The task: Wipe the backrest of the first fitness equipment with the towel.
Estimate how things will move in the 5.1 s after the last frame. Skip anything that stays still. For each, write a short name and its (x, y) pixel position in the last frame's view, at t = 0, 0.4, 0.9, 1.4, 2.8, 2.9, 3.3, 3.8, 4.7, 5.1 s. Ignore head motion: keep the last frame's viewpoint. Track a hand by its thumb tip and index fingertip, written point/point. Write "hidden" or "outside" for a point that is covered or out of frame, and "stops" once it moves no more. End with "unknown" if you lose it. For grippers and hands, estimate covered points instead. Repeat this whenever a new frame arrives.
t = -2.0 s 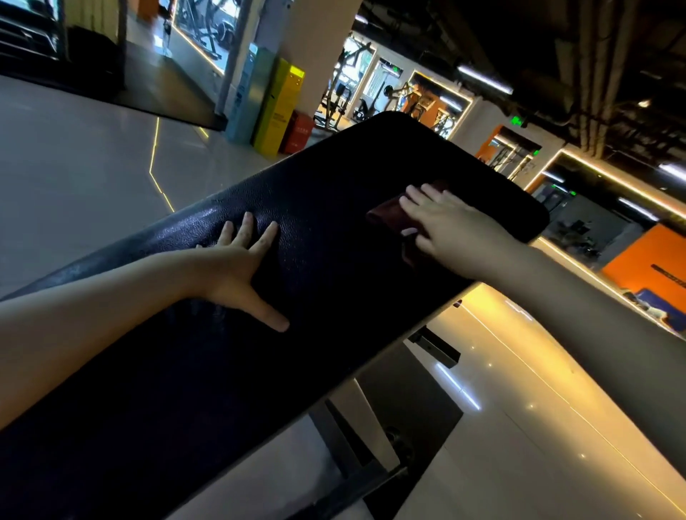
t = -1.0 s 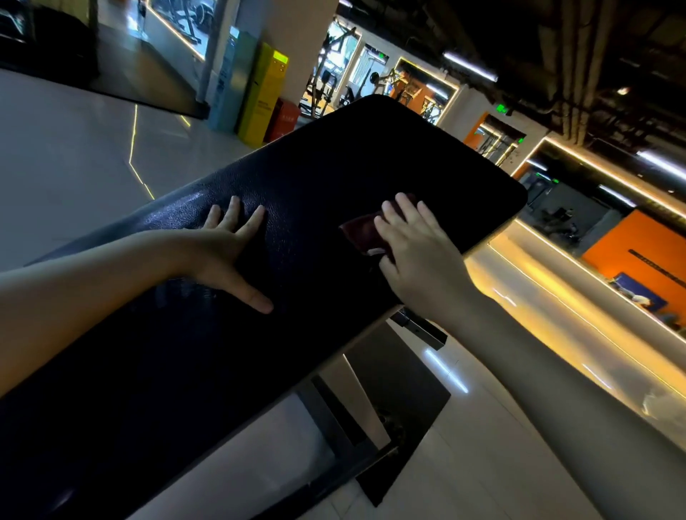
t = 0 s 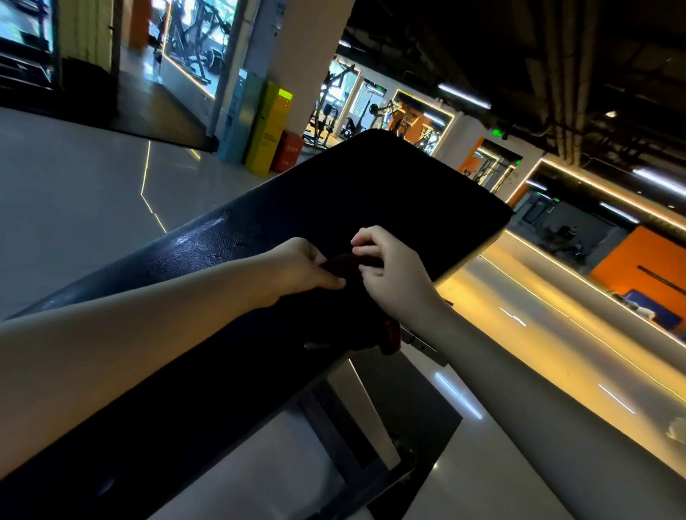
dark red towel: (348, 298) (341, 298) (326, 285) (269, 311) (283, 317) (280, 309) (253, 355) (247, 328) (261, 375) (231, 327)
left hand: (346, 285)/(337, 279) (338, 277)/(336, 273) (279, 282)/(297, 288) (227, 332)/(231, 286) (183, 409)/(199, 294) (184, 408)/(199, 294) (172, 418)/(191, 299) (173, 426)/(191, 297) (172, 428)/(185, 299) (175, 424)/(172, 296)
right hand: (367, 269)/(346, 242) (356, 272)/(357, 269) (353, 236)/(354, 227) (276, 299)/(287, 245) (245, 346)/(243, 301) (240, 320)/(246, 276) (213, 403)/(214, 362) (203, 353)/(197, 304) (233, 420)/(207, 375) (182, 346)/(159, 301)

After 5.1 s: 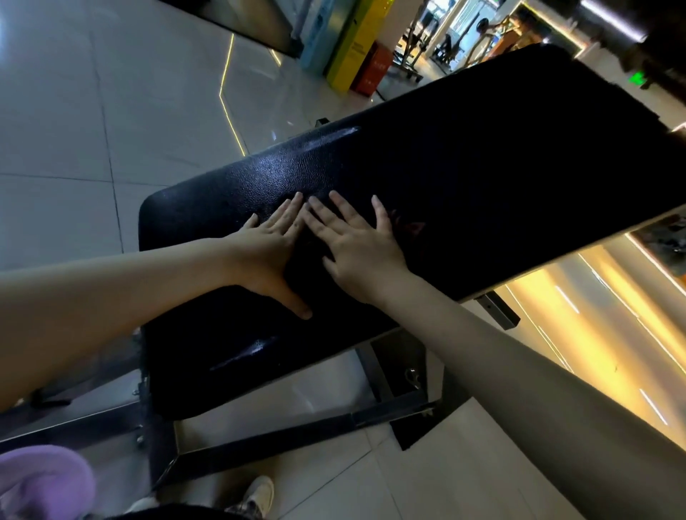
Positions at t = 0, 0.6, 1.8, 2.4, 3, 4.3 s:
dark red towel: (362, 244) (368, 253) (366, 296) (296, 264) (297, 256) (314, 321)
left hand: (307, 318)/(308, 202) (309, 322)/(300, 207) (262, 348)/(285, 221) (257, 278)/(287, 250) (300, 216)/(306, 210) (277, 275)/(292, 250)
right hand: (317, 252)/(301, 205) (318, 262)/(301, 214) (340, 337)/(307, 303) (284, 248)/(280, 211) (324, 245)/(335, 229) (355, 273)/(359, 255)

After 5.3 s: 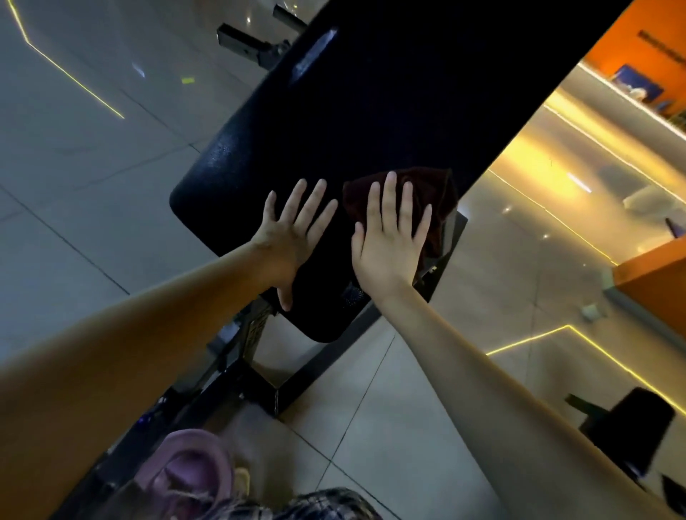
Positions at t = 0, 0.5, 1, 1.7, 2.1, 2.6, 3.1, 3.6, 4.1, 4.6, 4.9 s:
dark red towel: (402, 209) (399, 215) (400, 218) (361, 270) (355, 273) (348, 284) (404, 230) (350, 281) (351, 282) (370, 242) (341, 281)
right hand: (362, 224)/(381, 187) (360, 222)/(382, 181) (362, 222)/(383, 182) (315, 290)/(336, 254) (322, 274)/(345, 242) (318, 290)/(346, 262) (375, 207)/(407, 177) (324, 280)/(349, 247) (326, 281)/(354, 249) (352, 220)/(376, 187) (315, 277)/(340, 243)

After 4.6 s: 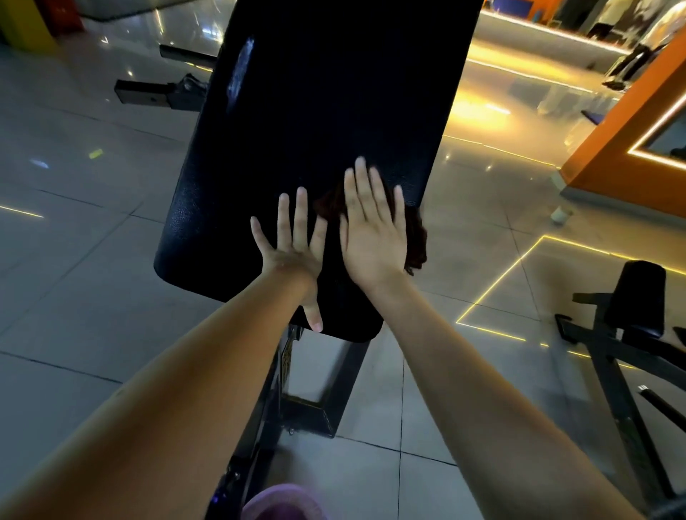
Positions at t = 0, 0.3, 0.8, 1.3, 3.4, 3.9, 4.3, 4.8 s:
dark red towel: (373, 227) (361, 275) (351, 244) (311, 278) (397, 345) (430, 192) (384, 171) (384, 201)
left hand: (326, 330)/(311, 207) (323, 329)/(312, 203) (344, 259)/(340, 265) (316, 196)/(338, 211) (384, 267)/(392, 264) (365, 238)/(365, 135) (313, 274)/(338, 156) (313, 276)/(339, 150)
right hand: (348, 213)/(357, 173) (336, 282)/(344, 241) (358, 242)/(363, 218) (344, 265)/(341, 190) (390, 334)/(398, 329) (429, 160)/(433, 162) (367, 176)/(369, 143) (383, 197)/(366, 171)

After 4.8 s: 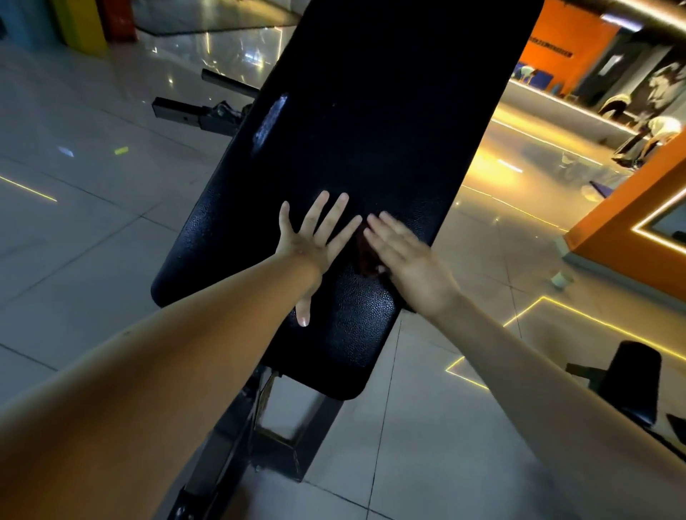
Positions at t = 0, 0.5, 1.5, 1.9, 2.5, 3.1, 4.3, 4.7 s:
dark red towel: (386, 263) (366, 315) (396, 237) (371, 336) (345, 383) (364, 360) (390, 255) (440, 139)
left hand: (305, 325)/(349, 209) (305, 331)/(350, 208) (302, 348)/(338, 221) (302, 351)/(337, 223) (300, 354)/(338, 226) (301, 353)/(336, 225) (287, 298)/(334, 199) (326, 207)/(362, 101)
right hand: (386, 259)/(372, 230) (362, 313)/(352, 286) (404, 247)/(392, 213) (351, 352)/(336, 328) (341, 401)/(308, 376) (361, 383)/(329, 346) (380, 249)/(358, 224) (463, 89)/(458, 92)

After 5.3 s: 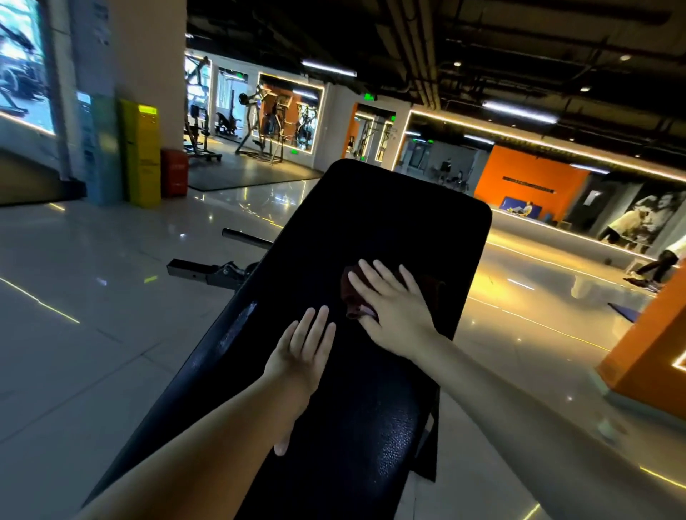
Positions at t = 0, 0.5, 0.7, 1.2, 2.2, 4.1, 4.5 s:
dark red towel: (388, 295) (386, 284) (388, 283) (388, 271) (385, 274) hidden hidden
left hand: (277, 440)/(329, 317) (286, 444)/(327, 317) (300, 403)/(329, 315) (298, 400)/(329, 318) (283, 453)/(328, 317) unknown
right hand: (358, 309)/(353, 271) (363, 290)/(352, 261) (356, 292)/(349, 258) (362, 277)/(356, 242) (359, 288)/(348, 257) unknown

